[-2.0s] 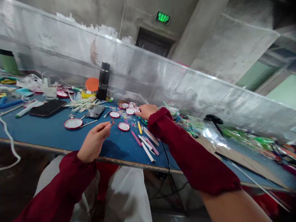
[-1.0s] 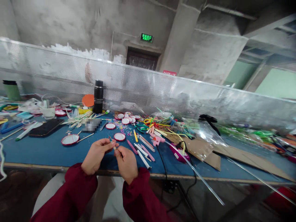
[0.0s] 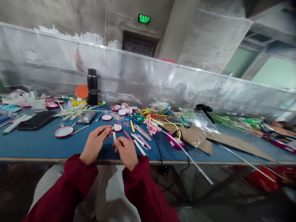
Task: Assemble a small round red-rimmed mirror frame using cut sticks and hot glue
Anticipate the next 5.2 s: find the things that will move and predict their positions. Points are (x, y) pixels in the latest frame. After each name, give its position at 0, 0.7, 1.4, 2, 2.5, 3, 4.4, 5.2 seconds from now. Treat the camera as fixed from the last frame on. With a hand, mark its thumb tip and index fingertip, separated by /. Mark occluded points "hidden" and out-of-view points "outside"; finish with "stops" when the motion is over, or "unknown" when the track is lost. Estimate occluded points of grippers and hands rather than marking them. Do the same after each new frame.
pink hot glue gun: (154, 129) (154, 129) (154, 129) (161, 127) (148, 134) (131, 137) (128, 135) (119, 134)
flat wooden stick: (115, 137) (112, 141) (111, 139) (110, 140) (108, 137) (107, 135) (106, 137) (112, 137)
small binder clip: (113, 129) (109, 132) (107, 132) (107, 132) (104, 130) (104, 128) (102, 130) (109, 132)
left hand: (112, 129)/(113, 128) (109, 132)/(110, 133) (108, 131)/(108, 132) (107, 131)/(108, 132) (104, 128)/(106, 130) (105, 126)/(106, 127) (105, 126)/(105, 127) (108, 130)/(108, 130)
right hand: (115, 139)/(113, 147) (112, 143)/(113, 153) (158, 126)/(159, 134) (156, 122)/(157, 123) (143, 144)/(142, 142) (126, 146)/(124, 150) (130, 138)/(122, 137) (119, 137)/(116, 135)

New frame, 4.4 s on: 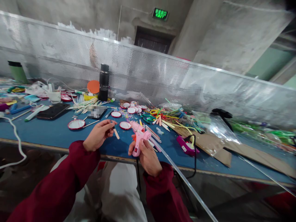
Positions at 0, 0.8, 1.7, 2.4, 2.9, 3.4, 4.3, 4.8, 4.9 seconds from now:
pink hot glue gun: (140, 134) (131, 133) (139, 134) (140, 134) (132, 133) (133, 134) (134, 141) (132, 144) (132, 144)
flat wooden stick: (117, 134) (123, 135) (120, 132) (119, 132) (122, 137) (123, 135) (115, 134) (117, 135) (117, 136)
small binder clip: (113, 127) (120, 129) (115, 127) (115, 127) (118, 130) (118, 129) (114, 127) stops
left hand: (116, 123)/(116, 124) (120, 127)/(119, 127) (116, 123)/(111, 127) (115, 123)/(117, 125) (119, 126)/(119, 128) (118, 125)/(120, 126) (115, 123)/(117, 122) (115, 124)/(117, 126) (116, 124)/(117, 126)
right hand: (142, 138)/(133, 136) (130, 136)/(126, 133) (140, 138)/(132, 137) (141, 138)/(133, 136) (133, 137)/(128, 135) (134, 137)/(129, 135) (139, 147)/(128, 145) (138, 150)/(127, 150) (138, 150)/(127, 151)

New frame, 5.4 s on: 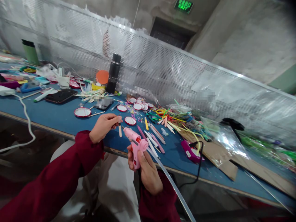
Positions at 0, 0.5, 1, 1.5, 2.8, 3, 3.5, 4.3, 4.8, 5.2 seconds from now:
pink hot glue gun: (136, 142) (134, 142) (134, 142) (134, 142) (133, 143) (133, 144) (134, 147) (134, 150) (134, 149) (134, 143)
right hand: (140, 149)/(129, 149) (138, 149)/(127, 150) (138, 148)/(127, 150) (138, 148)/(127, 151) (138, 151)/(127, 154) (138, 151)/(127, 155) (138, 154)/(127, 158) (138, 158)/(128, 161) (139, 157)/(128, 161) (138, 151)/(127, 154)

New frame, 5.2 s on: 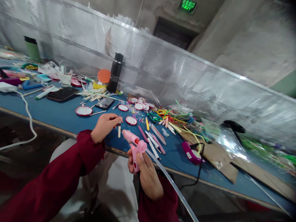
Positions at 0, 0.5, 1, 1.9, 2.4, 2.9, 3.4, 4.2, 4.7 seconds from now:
right hand: (139, 151)/(128, 153) (139, 148)/(127, 152) (138, 152)/(127, 154) (139, 157)/(128, 159) (140, 156)/(128, 163) (138, 150)/(127, 151) (137, 151)/(128, 156) (138, 149)/(129, 152) (138, 149)/(129, 153)

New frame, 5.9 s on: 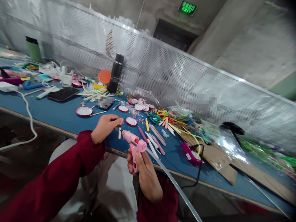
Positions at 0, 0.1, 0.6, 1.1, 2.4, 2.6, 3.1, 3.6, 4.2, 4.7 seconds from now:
pink hot glue gun: (135, 143) (135, 143) (135, 142) (134, 142) (134, 148) stops
right hand: (137, 151)/(129, 156) (138, 150)/(129, 155) (138, 149)/(128, 152) (137, 148)/(128, 152) (137, 155)/(128, 161) (137, 156)/(128, 162) (137, 157)/(129, 164) (137, 158)/(129, 168) (136, 157)/(129, 166) (137, 155)/(129, 164)

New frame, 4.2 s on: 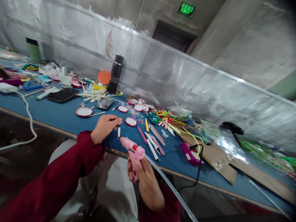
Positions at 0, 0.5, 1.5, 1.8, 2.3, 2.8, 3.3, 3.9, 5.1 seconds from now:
pink hot glue gun: (133, 150) (133, 148) (134, 151) (144, 151) (184, 136) (176, 141) (179, 143) (191, 149) hidden
flat wooden stick: (119, 132) (119, 133) (119, 133) (119, 132) (119, 132) (119, 132) (120, 132) (142, 145) (148, 120)
small binder clip: (119, 125) (120, 126) (120, 125) (119, 125) (119, 125) (119, 125) (119, 124) (142, 134) (155, 117)
left hand: (123, 119)/(121, 124) (124, 120)/(122, 125) (123, 119)/(121, 124) (123, 118)/(121, 123) (124, 119)/(121, 123) (124, 119)/(122, 123) (125, 119)/(122, 123) (146, 128)/(141, 135) (133, 125)/(132, 124)
right hand: (136, 157)/(128, 166) (136, 155)/(129, 164) (137, 158)/(130, 168) (145, 158)/(136, 162) (189, 145)/(185, 136) (180, 143)/(181, 140) (182, 143)/(181, 136) (144, 135)/(147, 132) (159, 115)/(155, 116)

